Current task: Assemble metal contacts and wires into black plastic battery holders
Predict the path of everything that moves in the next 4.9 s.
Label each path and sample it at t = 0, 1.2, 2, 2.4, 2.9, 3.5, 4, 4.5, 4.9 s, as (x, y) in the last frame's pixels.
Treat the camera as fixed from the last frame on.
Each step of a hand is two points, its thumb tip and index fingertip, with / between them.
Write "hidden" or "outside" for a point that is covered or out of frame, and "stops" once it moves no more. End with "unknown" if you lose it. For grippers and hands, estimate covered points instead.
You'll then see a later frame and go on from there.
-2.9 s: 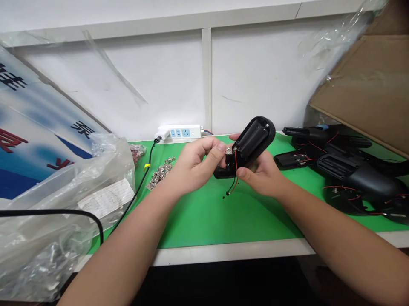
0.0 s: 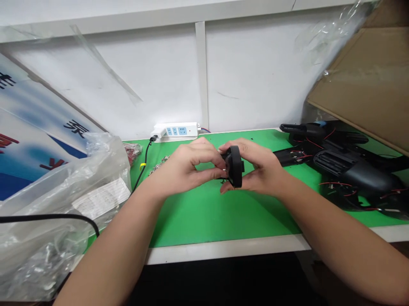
black plastic battery holder with wires: (233, 166) (231, 166) (244, 182) (257, 167) (245, 166) (231, 172) (224, 173) (236, 171) (237, 173)
left hand: (226, 177)/(225, 177) (221, 175)/(222, 180) (230, 181)/(213, 188) (246, 177)/(212, 184) (234, 164)/(225, 170) (231, 172)/(220, 174) (227, 174)/(206, 175) (222, 172)/(213, 184) (217, 176)/(209, 188)
right hand: (222, 199)/(217, 154) (218, 195)/(216, 157) (218, 200)/(223, 155) (226, 196)/(233, 150) (217, 187)/(223, 150) (221, 190)/(219, 151) (220, 185)/(213, 157) (217, 202)/(216, 158) (218, 206)/(216, 161)

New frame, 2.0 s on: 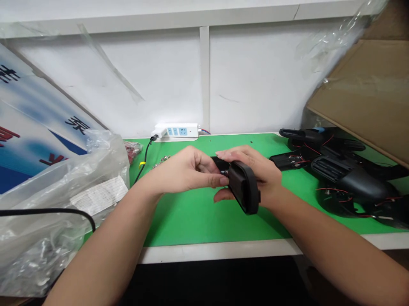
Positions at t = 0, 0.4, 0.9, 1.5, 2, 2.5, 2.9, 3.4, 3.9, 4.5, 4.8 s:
black plastic battery holder with wires: (242, 184) (254, 170) (243, 168) (229, 174) (222, 174) (233, 173) (235, 175) (234, 176) (231, 178) (219, 167) (220, 161)
left hand: (227, 183)/(211, 189) (243, 179)/(210, 185) (232, 166)/(223, 172) (228, 174)/(218, 175) (225, 176)/(205, 175) (220, 173)/(211, 185) (215, 177)/(206, 189) (214, 176)/(213, 189) (222, 184)/(213, 192) (215, 171)/(203, 170) (216, 150)/(216, 152)
right hand: (216, 201)/(221, 156) (223, 197)/(232, 152) (214, 188)/(222, 151) (218, 191)/(218, 152) (218, 186)/(211, 158) (214, 203)/(214, 160) (215, 206)/(214, 163) (217, 203)/(215, 169) (216, 203)/(214, 163) (208, 193)/(207, 159) (201, 180)/(206, 154)

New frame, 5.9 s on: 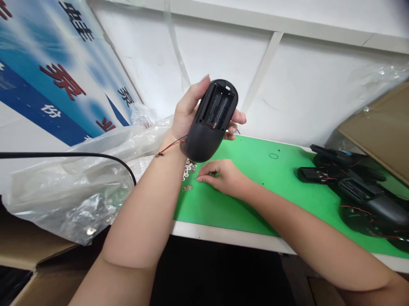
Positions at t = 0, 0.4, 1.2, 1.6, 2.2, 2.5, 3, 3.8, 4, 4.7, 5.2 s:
black plastic battery holder with wires: (210, 121) (220, 132) (243, 155) (241, 156) (241, 157) (243, 158) (244, 160) (251, 158) (248, 158) (251, 159) (252, 160)
small metal battery contact: (196, 178) (247, 142) (272, 132) (263, 134) (262, 133) (260, 134) (260, 131) hidden hidden hidden hidden
left hand: (209, 78)/(232, 114) (227, 93)/(241, 124) (256, 123)/(264, 157) (252, 126)/(262, 153) (253, 126)/(262, 153) (255, 128)/(263, 156) (254, 128)/(268, 151) (254, 127)/(267, 146) (254, 128)/(265, 146) (259, 128)/(263, 149) (259, 127)/(265, 150)
right hand: (197, 179)/(198, 181) (246, 143)/(248, 147) (274, 136)/(276, 134) (265, 142)/(265, 137) (266, 139)/(262, 136) (263, 137)/(261, 139) (263, 133)/(263, 135) (270, 128)/(267, 134) (268, 130)/(267, 135) (269, 131)/(269, 136) (275, 130)/(273, 135)

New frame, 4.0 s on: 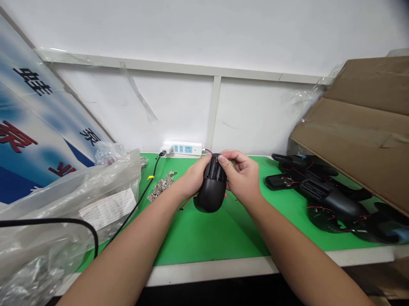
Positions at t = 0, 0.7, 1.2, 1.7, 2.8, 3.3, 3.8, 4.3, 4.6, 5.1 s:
black plastic battery holder with wires: (212, 183) (213, 183) (213, 185) (213, 185) (215, 180) (225, 192) (219, 190) (224, 196) (222, 196) (225, 201)
left hand: (213, 154)/(227, 168) (214, 154)/(226, 170) (214, 153)/(226, 172) (214, 154)/(226, 172) (208, 155)/(213, 165) (216, 159)/(211, 174) (214, 163)/(204, 174) (214, 169)/(209, 183) (213, 170)/(207, 184) (215, 174)/(207, 181)
right hand: (218, 157)/(222, 159) (219, 157)/(223, 160) (223, 156)/(225, 159) (221, 157)/(224, 159) (226, 147)/(223, 171) (220, 153)/(230, 178) (219, 157)/(234, 177) (220, 162)/(217, 189) (221, 161)/(219, 188) (219, 161)/(230, 185)

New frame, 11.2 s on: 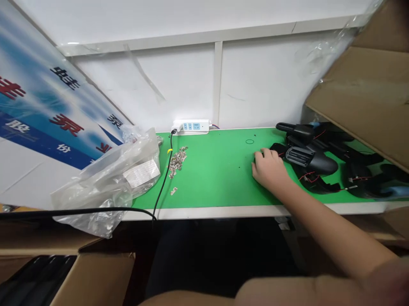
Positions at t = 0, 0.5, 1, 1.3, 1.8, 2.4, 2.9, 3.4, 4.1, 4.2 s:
black plastic battery holder with wires: (275, 152) (243, 162) (243, 159) (237, 158) (233, 143) (240, 146) (238, 150) (234, 156) stops
black plastic battery holder with wires: (311, 160) (278, 157) (268, 153) (275, 150) stops
curved black plastic battery holder with wires: (318, 182) (299, 175) (296, 161) stops
right hand: (255, 162)/(255, 159) (239, 177)/(232, 161) (257, 155)/(256, 142) (238, 166)/(248, 159) (230, 151)/(233, 137) (232, 162)/(232, 135) (235, 161)/(234, 132) (226, 164)/(230, 136) stops

